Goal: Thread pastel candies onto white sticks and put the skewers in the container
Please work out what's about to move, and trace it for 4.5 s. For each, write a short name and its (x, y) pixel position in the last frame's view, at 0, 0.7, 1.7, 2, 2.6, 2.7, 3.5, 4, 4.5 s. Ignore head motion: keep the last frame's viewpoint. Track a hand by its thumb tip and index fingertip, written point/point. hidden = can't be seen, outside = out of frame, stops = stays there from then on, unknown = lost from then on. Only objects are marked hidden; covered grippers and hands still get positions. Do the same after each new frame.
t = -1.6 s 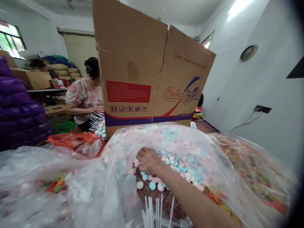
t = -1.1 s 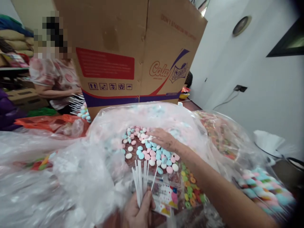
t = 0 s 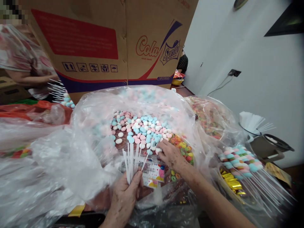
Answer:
bunch of white sticks: (132, 163) (132, 163) (134, 163) (134, 162) (142, 162) (141, 163) (140, 162) (139, 163) (136, 162)
white candy skewer stick: (145, 162) (146, 162) (147, 162) (147, 161) (153, 159) (153, 159) (150, 162) (148, 163) (145, 161)
pink round candy: hidden hidden hidden hidden (162, 144) (162, 144) (154, 149) (154, 153) (144, 165)
white round candy: hidden hidden hidden hidden hidden hidden (157, 146) (155, 150) (145, 161)
left hand: (143, 170)/(142, 182) (144, 170)/(142, 175) (144, 171)/(143, 176) (143, 171)/(143, 176) (147, 172)/(149, 175) (147, 172)/(149, 175) (144, 172)/(147, 172) (144, 172)/(145, 172) (143, 170)/(144, 174)
right hand: (161, 151)/(158, 151) (181, 149)/(180, 153) (161, 150)/(159, 154) (159, 153)/(155, 155) (162, 144)/(164, 142) (162, 144)/(163, 142) (156, 149)/(155, 146) (155, 154)/(149, 149) (158, 155)/(151, 151)

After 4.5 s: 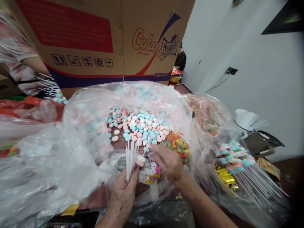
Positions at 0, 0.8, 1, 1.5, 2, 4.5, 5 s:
right hand: (153, 152)/(147, 149) (170, 145)/(171, 148) (170, 148)/(170, 151) (165, 146)/(163, 149) (168, 150)/(168, 153) (164, 136)/(161, 136) (159, 144)/(155, 146)

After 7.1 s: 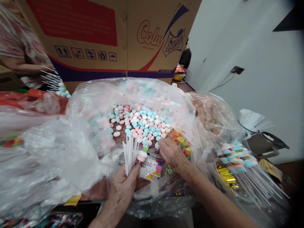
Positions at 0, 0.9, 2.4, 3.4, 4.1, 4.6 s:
bunch of white sticks: (130, 155) (132, 155) (140, 156) (134, 155) stops
white candy skewer stick: (143, 154) (144, 155) (149, 153) (145, 152) stops
pink and blue candy pair: hidden hidden (153, 141) (146, 148) stops
left hand: (141, 164)/(141, 169) (142, 164)/(141, 170) (142, 166)/(146, 161) (139, 164)/(141, 168) stops
right hand: (161, 146)/(158, 150) (158, 145)/(155, 146) (154, 143)/(152, 139) (170, 140)/(167, 141) (165, 146)/(163, 147) (169, 143)/(163, 144)

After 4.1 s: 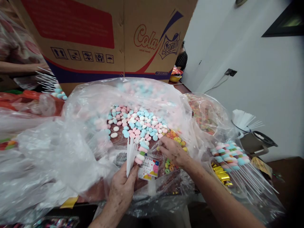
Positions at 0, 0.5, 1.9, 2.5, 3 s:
bunch of white sticks: (132, 155) (133, 155) (138, 158) stops
white candy skewer stick: (142, 153) (143, 152) (147, 157) stops
green gummy ring: (142, 153) (143, 153) (147, 157) stops
pink and blue candy pair: (144, 148) (144, 147) (150, 151) stops
green gummy ring: hidden hidden (157, 141) (155, 145) (154, 147)
left hand: (137, 165)/(139, 168) (137, 164)/(139, 166) (141, 167)/(145, 165) (140, 167)/(144, 168) (141, 167)/(144, 172)
right hand: (162, 146)/(160, 148) (166, 143)/(159, 144) (157, 142)/(155, 138) (158, 147)/(153, 143) (158, 150)/(153, 146)

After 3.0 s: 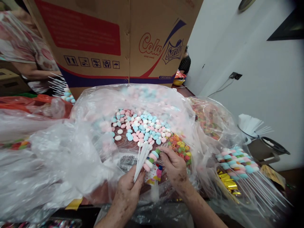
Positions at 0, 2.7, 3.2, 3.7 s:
bunch of white sticks: (142, 160) hidden (130, 159) (134, 160)
white candy skewer stick: (152, 160) hidden (144, 155) (146, 156)
pink round candy: (147, 167) hidden (140, 164) (142, 165)
white round candy: (149, 163) hidden (142, 160) (144, 161)
green gummy ring: (151, 160) hidden (143, 157) (145, 158)
pink and blue candy pair: (154, 155) hidden (145, 151) (147, 152)
green gummy ring: (157, 151) hidden (148, 146) (150, 147)
right hand: (162, 154)/(156, 149) (160, 144)/(155, 142) (159, 147)/(155, 147) (158, 145)/(156, 143)

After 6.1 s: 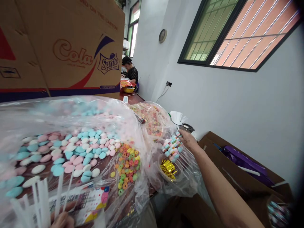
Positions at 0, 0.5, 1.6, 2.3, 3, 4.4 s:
white candy skewer stick: (177, 139) (166, 145) stops
right hand: (181, 138)/(177, 132) (167, 129)/(165, 127) (110, 160)/(105, 165) (106, 170)/(101, 173) (108, 164)/(102, 167) (107, 162)/(102, 163)

